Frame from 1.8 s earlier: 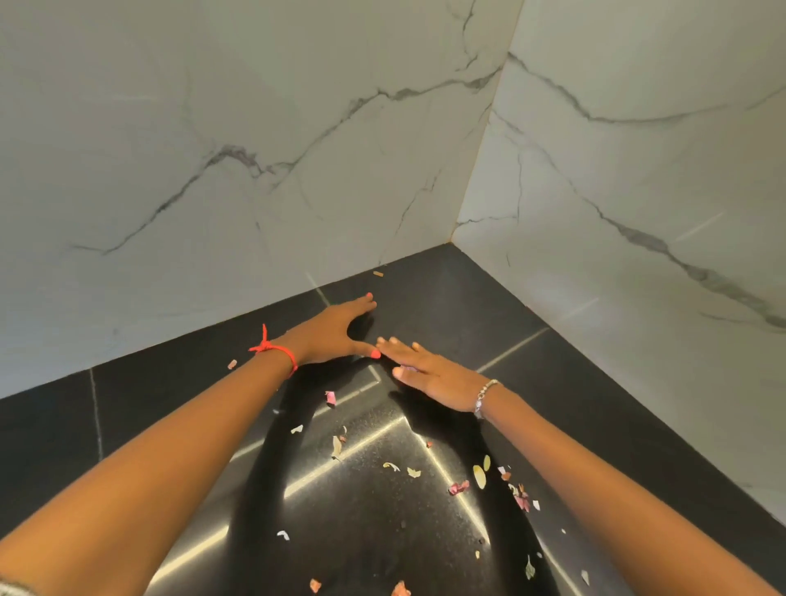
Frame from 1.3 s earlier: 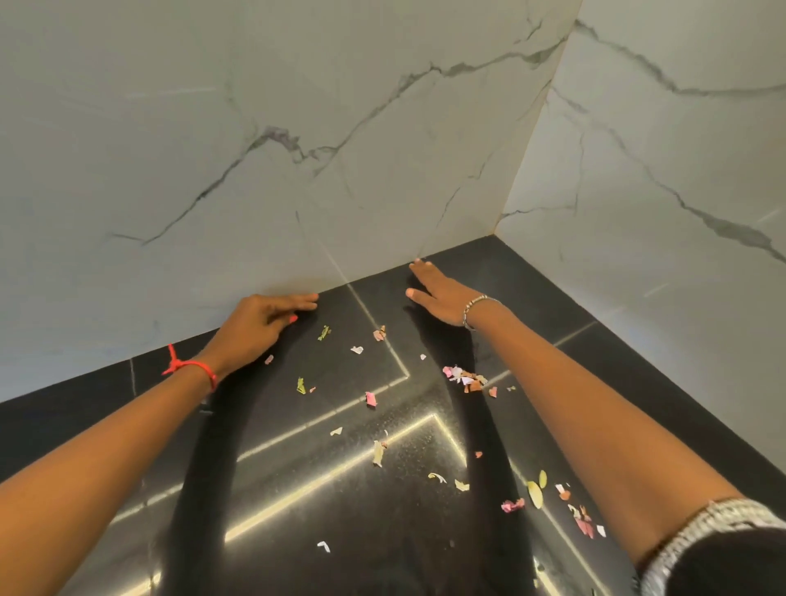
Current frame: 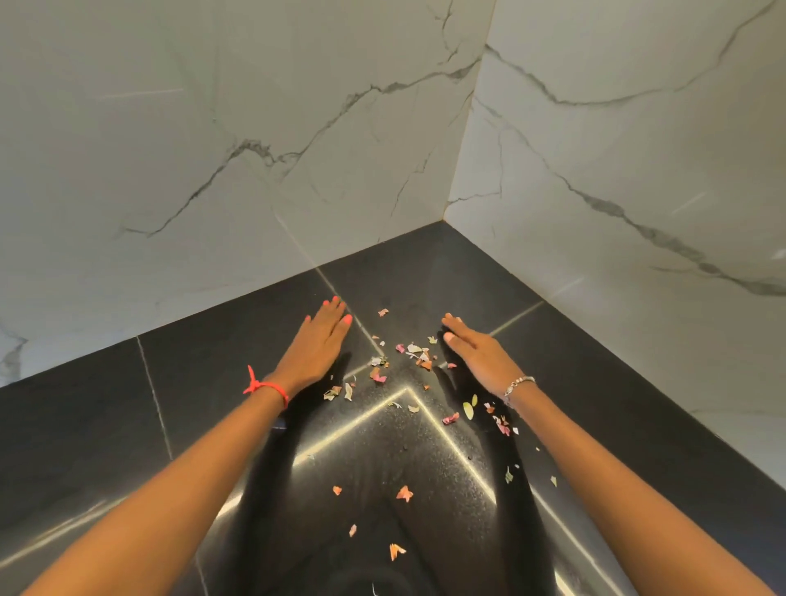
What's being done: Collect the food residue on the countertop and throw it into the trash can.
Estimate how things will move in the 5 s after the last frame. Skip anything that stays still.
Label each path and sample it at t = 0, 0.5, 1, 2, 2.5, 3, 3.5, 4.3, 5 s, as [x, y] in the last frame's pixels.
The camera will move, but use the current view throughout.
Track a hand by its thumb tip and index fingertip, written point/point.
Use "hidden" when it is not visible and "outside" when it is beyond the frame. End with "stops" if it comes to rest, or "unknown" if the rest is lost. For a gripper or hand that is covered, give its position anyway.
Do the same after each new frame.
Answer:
colorful vegetable peel scraps: [411, 369] [398, 371] [360, 396] [399, 443] [404, 459] [403, 464] [395, 470] [393, 501] [383, 513]
left hand: [346, 322]/[342, 302] [295, 351]/[296, 321] [295, 347]/[298, 318] [294, 351]/[295, 323] [294, 410]/[293, 374] stops
right hand: [445, 335]/[438, 317] [397, 334]/[394, 306] [343, 381]/[332, 350] [426, 392]/[423, 361] [481, 435]/[475, 403] [436, 521]/[437, 458] [403, 535]/[411, 458] [428, 465]/[413, 439] [382, 419]/[386, 378]

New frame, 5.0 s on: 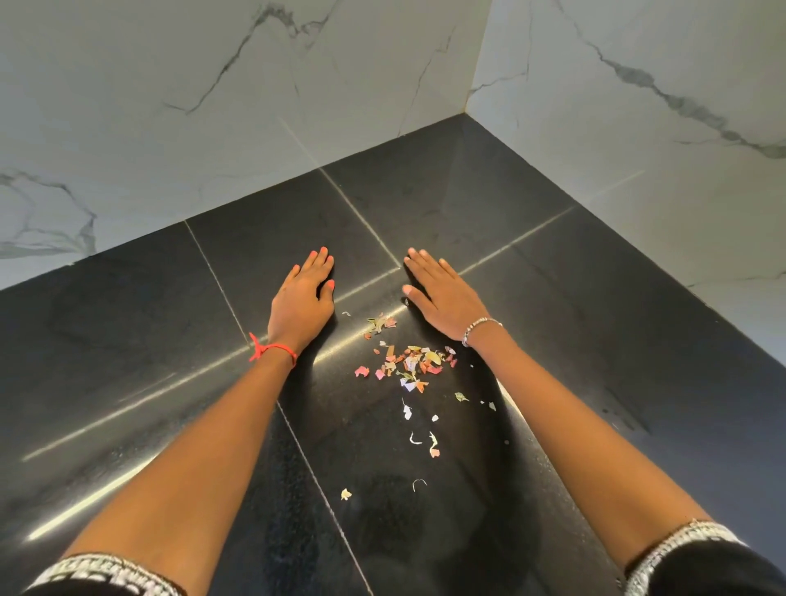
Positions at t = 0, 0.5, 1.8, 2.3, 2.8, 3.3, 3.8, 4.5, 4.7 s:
colorful vegetable peel scraps: [408, 361] [392, 365] [401, 406] [398, 406] [392, 405] [394, 434] [332, 464] [308, 467] [310, 465]
left hand: [326, 277]/[327, 249] [321, 279]/[328, 250] [322, 280]/[328, 252] [324, 345]/[328, 310] [314, 392]/[322, 359] [315, 421]/[350, 421] [335, 448]/[355, 455] [299, 453]/[320, 453] [303, 457]/[327, 457]
right hand: [406, 287]/[409, 255] [387, 341]/[365, 320] [423, 408]/[409, 377] [391, 468]/[435, 402] [405, 436]/[380, 398] [375, 449]/[376, 423] [381, 481]/[347, 454] [407, 466]/[389, 420] [401, 469]/[390, 454]

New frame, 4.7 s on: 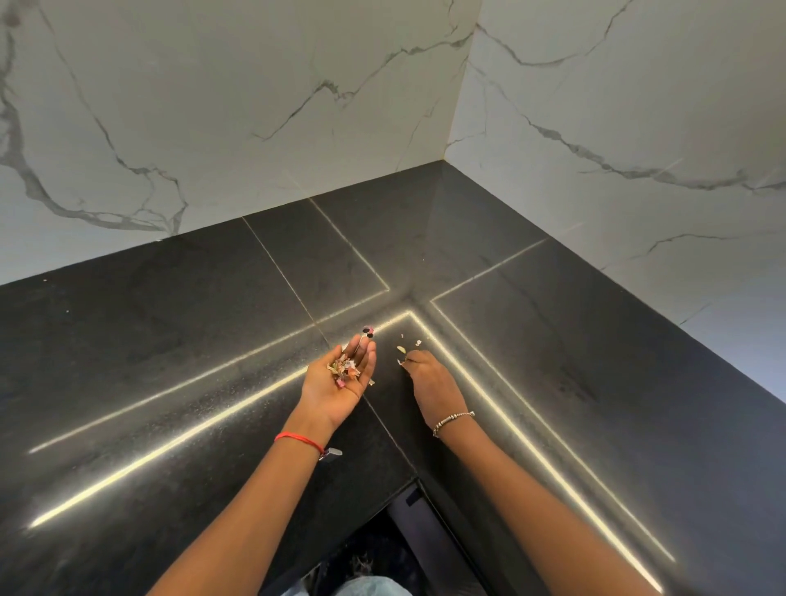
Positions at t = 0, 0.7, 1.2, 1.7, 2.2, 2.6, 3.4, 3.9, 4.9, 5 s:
colorful vegetable peel scraps: [344, 367] [348, 368] [328, 371] [333, 375] [334, 382] [350, 387] [381, 413] [350, 423] [348, 426] [358, 425]
left hand: [345, 347]/[365, 338] [358, 345]/[373, 337] [331, 348]/[345, 339] [336, 351]/[350, 342] [336, 358]/[351, 347] [352, 363]/[368, 354] [383, 385]/[400, 382] [349, 396]/[363, 389] [348, 399]/[365, 392] [359, 400]/[375, 393]
right hand: [409, 364]/[400, 360] [364, 359]/[341, 341] [365, 349]/[355, 327] [385, 354]/[402, 322] [393, 395]/[380, 364] [432, 412]/[420, 417] [407, 394]/[384, 379] [368, 392]/[390, 351] [375, 380]/[373, 368] [363, 406]/[354, 401]

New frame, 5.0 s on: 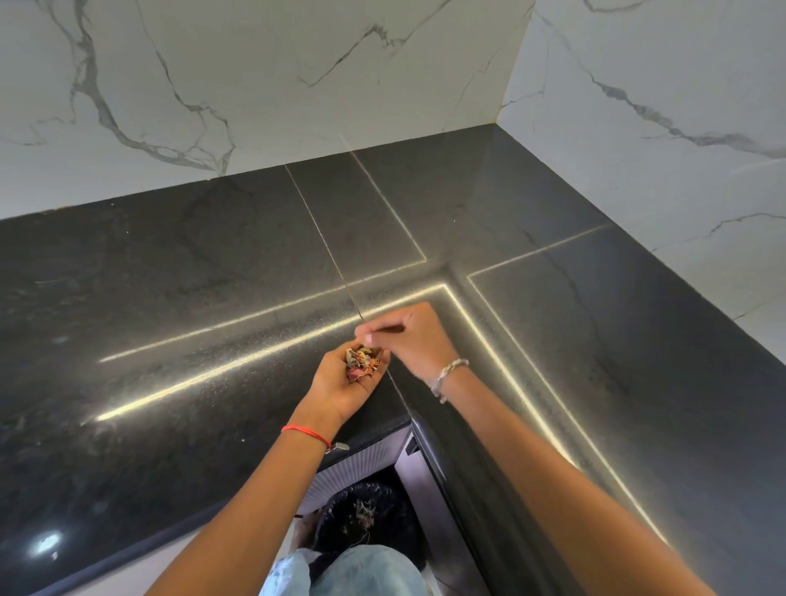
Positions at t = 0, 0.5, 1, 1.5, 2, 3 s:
colorful vegetable peel scraps: [361, 361] [370, 397] [381, 484] [377, 478] [340, 546] [367, 526]
left hand: [365, 340]/[380, 334] [376, 373]/[391, 371] [394, 467]/[419, 467] [388, 464]/[405, 458] [346, 527]/[356, 528] [356, 521]/[363, 517]
right hand: [364, 340]/[356, 334] [396, 357]/[391, 324] [418, 403]/[404, 370] [388, 485]/[380, 447] [402, 564]/[393, 550] [386, 549]/[385, 558]

